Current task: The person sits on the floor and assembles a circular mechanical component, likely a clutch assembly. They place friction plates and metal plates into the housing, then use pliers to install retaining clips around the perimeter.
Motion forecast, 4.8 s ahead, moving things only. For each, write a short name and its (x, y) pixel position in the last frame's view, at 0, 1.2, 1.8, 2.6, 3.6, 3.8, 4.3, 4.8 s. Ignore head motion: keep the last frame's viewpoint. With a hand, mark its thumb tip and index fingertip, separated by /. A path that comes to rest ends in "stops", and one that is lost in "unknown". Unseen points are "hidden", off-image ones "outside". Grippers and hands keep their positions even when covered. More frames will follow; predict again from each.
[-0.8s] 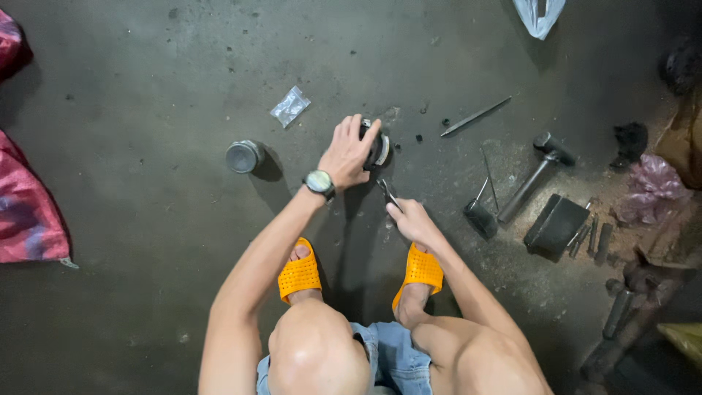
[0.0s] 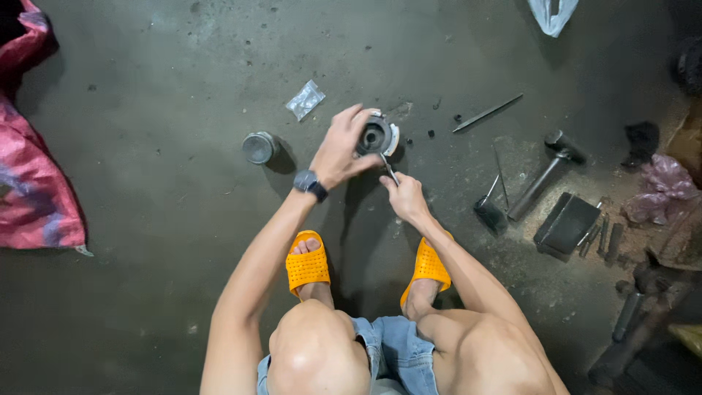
dark-handled pliers: (391, 172) (391, 171) (390, 172) (388, 171) (397, 189) (401, 169) (390, 163) (400, 166)
left hand: (383, 160)/(371, 111) (366, 202)/(372, 208) (369, 150)/(373, 148) (373, 153)/(370, 150) (370, 164)/(372, 158) (365, 163)/(370, 155) (359, 161)/(364, 155) (360, 158)/(364, 155)
right hand: (386, 175)/(392, 191) (385, 176)/(392, 190) (384, 177)/(391, 190) (383, 180)/(389, 190) (396, 192)/(398, 191) (401, 171)/(404, 169) (385, 161)/(389, 168) (396, 146)/(403, 155)

